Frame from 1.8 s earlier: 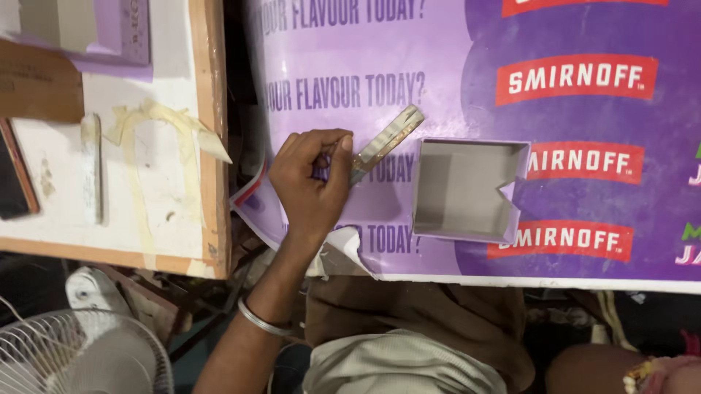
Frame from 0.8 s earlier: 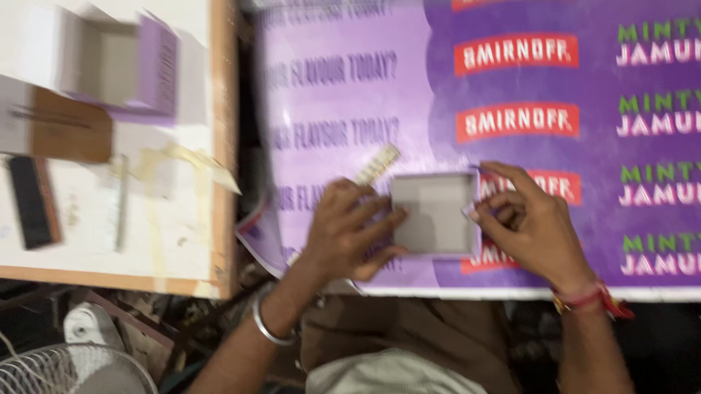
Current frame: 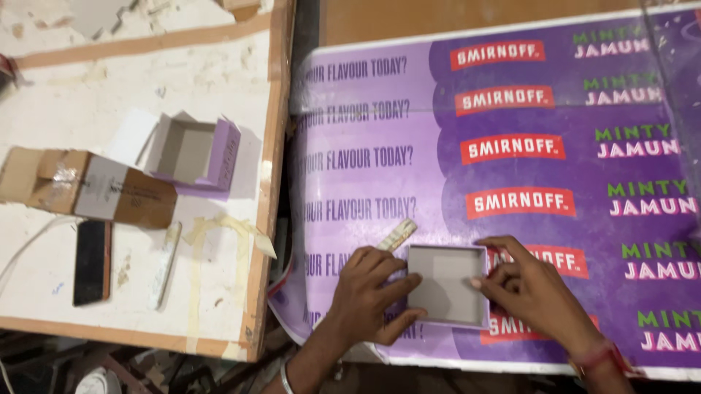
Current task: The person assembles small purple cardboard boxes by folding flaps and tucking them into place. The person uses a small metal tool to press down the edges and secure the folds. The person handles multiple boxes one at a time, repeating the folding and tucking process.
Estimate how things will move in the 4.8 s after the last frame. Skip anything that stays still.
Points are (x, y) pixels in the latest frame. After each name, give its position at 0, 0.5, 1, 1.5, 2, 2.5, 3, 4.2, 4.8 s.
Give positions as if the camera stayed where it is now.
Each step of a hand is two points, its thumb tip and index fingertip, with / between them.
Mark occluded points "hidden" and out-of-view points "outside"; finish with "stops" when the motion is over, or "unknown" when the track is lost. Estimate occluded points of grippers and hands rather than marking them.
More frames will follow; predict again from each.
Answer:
small purple cardboard box: (447, 285) (443, 289) (443, 289) (443, 289) (443, 289) (443, 289) (443, 289) (436, 300) (439, 301)
left hand: (423, 315)/(416, 279) (422, 315)/(415, 283) (421, 316)/(414, 284) (420, 317)/(413, 285) (418, 318)/(414, 284) (420, 318)/(415, 284) (402, 286)/(395, 258) (402, 288)/(401, 257) (406, 296)/(409, 263)
right hand: (471, 283)/(478, 243) outside/(674, 276) outside/(684, 296) outside/(694, 306) outside/(673, 310) outside/(675, 299) (584, 331)/(678, 265) (472, 291)/(483, 277) (461, 281)/(473, 277)

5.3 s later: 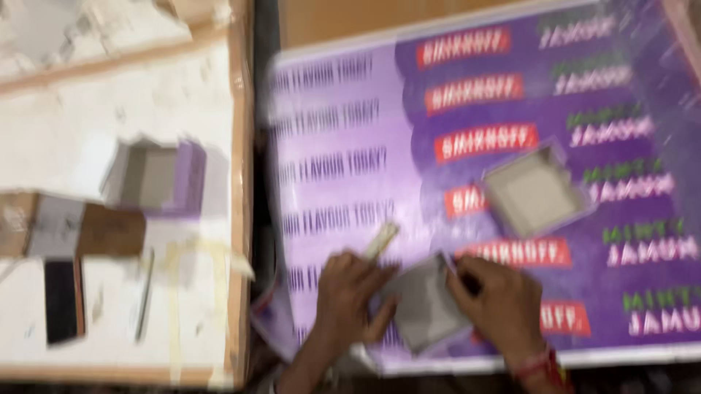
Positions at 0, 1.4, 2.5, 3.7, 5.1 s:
flat tape-wrapped metal tool: (379, 242) (403, 283) (429, 296) hidden (397, 277)
small purple cardboard box: (424, 303) (451, 310) (464, 301) (454, 298) (467, 288)
left hand: (394, 303)/(395, 267) (407, 296)/(408, 274) (403, 300)/(414, 290) (413, 259)/(417, 259) (405, 283)/(398, 266)
right hand: (448, 273)/(460, 274) (448, 304)/(456, 288) (461, 274)/(464, 265) (432, 260)/(436, 254) (428, 269)/(429, 242)

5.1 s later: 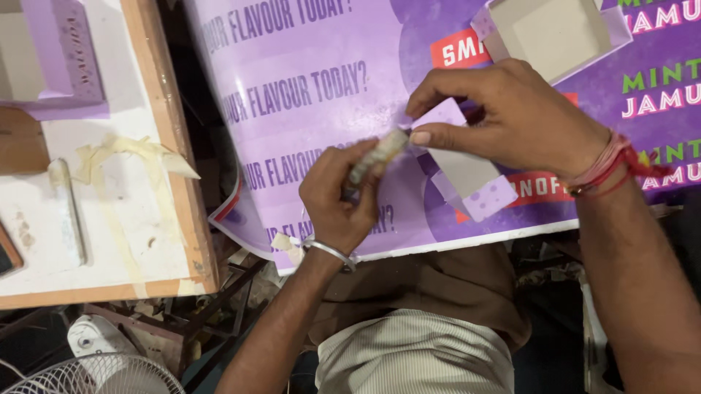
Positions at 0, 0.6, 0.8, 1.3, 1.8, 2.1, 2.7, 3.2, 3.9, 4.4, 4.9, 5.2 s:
flat tape-wrapped metal tool: (376, 159) (420, 168) (385, 159) (387, 151) (388, 142) (395, 141) (426, 184) (404, 140) (403, 180) (352, 126) (324, 154) (352, 127)
small purple cardboard box: (462, 161) (457, 160) (458, 161) (457, 166) (445, 154) (429, 137) (445, 137) (442, 128) (437, 117) (456, 128) (410, 56) hidden
left hand: (386, 165)/(377, 144) (415, 170)/(409, 173) (394, 160)/(392, 161) (397, 155)/(399, 161) (389, 141)/(384, 136) (390, 141)/(389, 138) (407, 186)/(410, 187) (386, 157)/(392, 150) (390, 176)/(391, 171) (355, 126)/(349, 113) (344, 128)/(341, 115) (356, 127)/(348, 113)
right hand: (414, 142)/(415, 109) (416, 126)/(418, 116) (416, 127)/(419, 116) (414, 134)/(419, 125) (488, 111)/(489, 56) (436, 235)/(477, 85) (434, 107)/(431, 98) (431, 96)/(428, 91) (431, 83)/(429, 85) (425, 150)/(430, 74) (507, 97)/(495, 11) (462, 106)/(538, 7)

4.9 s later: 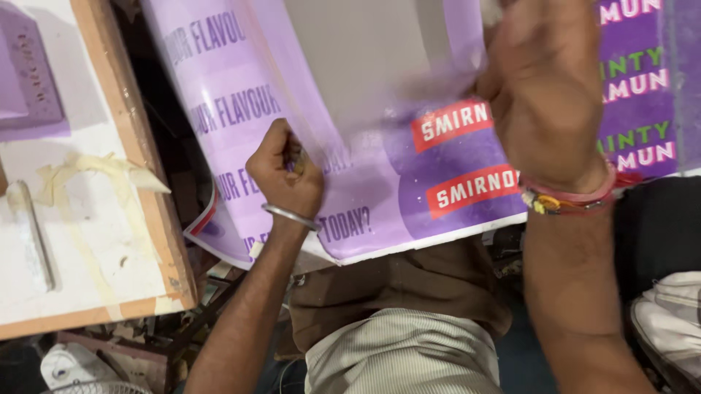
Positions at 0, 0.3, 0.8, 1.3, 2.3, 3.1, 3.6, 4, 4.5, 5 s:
flat tape-wrapped metal tool: (296, 160) (321, 132) (324, 130) (338, 126) (338, 126) (338, 126) (338, 126) (359, 162) (384, 150) (398, 167)
small purple cardboard box: (502, 35) (502, 25) (431, 211) (412, 214) (406, 213) (409, 207) (425, 180) (463, 146) (421, 166) (416, 154)
left hand: (314, 133)/(310, 120) (326, 131)/(318, 118) (329, 124)/(315, 107) (351, 190)/(351, 141) (369, 197)/(385, 146) (387, 186)/(396, 133) (332, 152)/(315, 119) (351, 167)/(347, 158) (380, 156)/(381, 149) (393, 180)/(399, 178)
right hand: (459, 95)/(444, 15) (426, 106)/(487, 9) (456, 177)/(465, 129) (424, 184)/(399, 157) (418, 181)/(397, 159) (416, 176)/(406, 149) (452, 150)/(449, 131) (479, 166)/(490, 113) (431, 161)/(435, 114) (435, 146)/(438, 109)

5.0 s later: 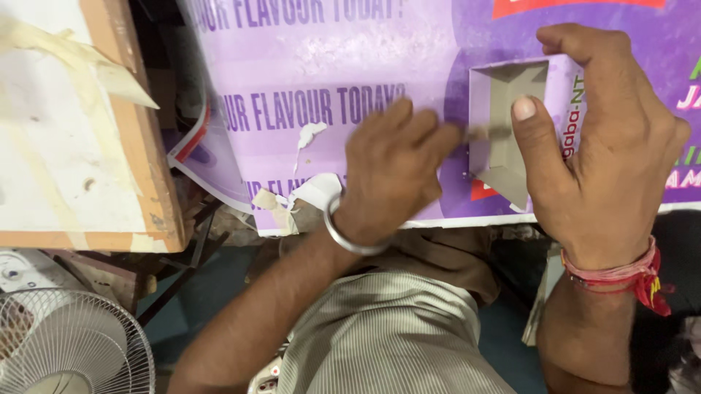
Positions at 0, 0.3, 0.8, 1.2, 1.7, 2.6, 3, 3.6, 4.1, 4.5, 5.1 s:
flat tape-wrapped metal tool: (471, 134) (473, 157) (455, 132) (460, 88) (474, 179) (469, 142) hidden hidden hidden (444, 133) (468, 146)
small purple cardboard box: (524, 129) (518, 125) (525, 120) (523, 120) (525, 125) (543, 119) (521, 155) (512, 139) (521, 139) (522, 154) (519, 145)
left hand: (442, 142)/(452, 142) (440, 152)/(446, 148) (415, 133)/(429, 129) (418, 97)/(431, 91) (434, 180)/(449, 169) (421, 145)/(441, 124) (445, 185)/(449, 178) (454, 174)/(450, 180) (465, 178)/(459, 180) (446, 125)/(435, 114) (441, 147)/(459, 140)
right hand: (534, 119)/(557, 69) (519, 107)/(551, 59) (512, 75)/(553, 26) (516, 81)/(550, 35) (510, 94)/(560, 37) (560, 158)/(655, 102) (501, 168)/(532, 102) (492, 164)/(523, 102) (503, 158)/(536, 105) (510, 224)/(578, 150) (518, 177)/(568, 160)

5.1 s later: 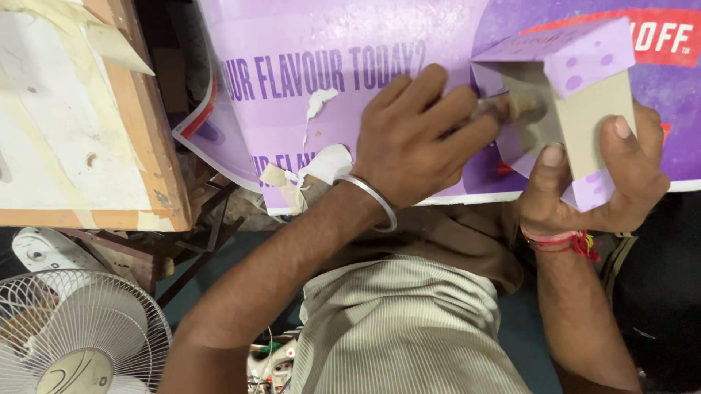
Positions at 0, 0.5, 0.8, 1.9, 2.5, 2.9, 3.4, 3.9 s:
flat tape-wrapped metal tool: (498, 107) (494, 82) (518, 91) (483, 109) (484, 125) outside (402, 2) outside
small purple cardboard box: (556, 109) (551, 122) (577, 77) (546, 75) (550, 64) (552, 67) (541, 95) (532, 101)
left hand: (465, 115)/(486, 106) (458, 87)/(482, 75) (458, 104)/(494, 85) (448, 115)/(469, 100) (436, 145)/(464, 130) (393, 9)/outside (408, 4)/outside (412, 1)/outside
right hand: (553, 148)/(616, 124) (524, 151)/(679, 146) (558, 136)/(672, 68) (515, 58)/(538, 5) (538, 24)/outside (629, 36)/outside (630, 9)/(628, 26) (582, 25)/(601, 1)

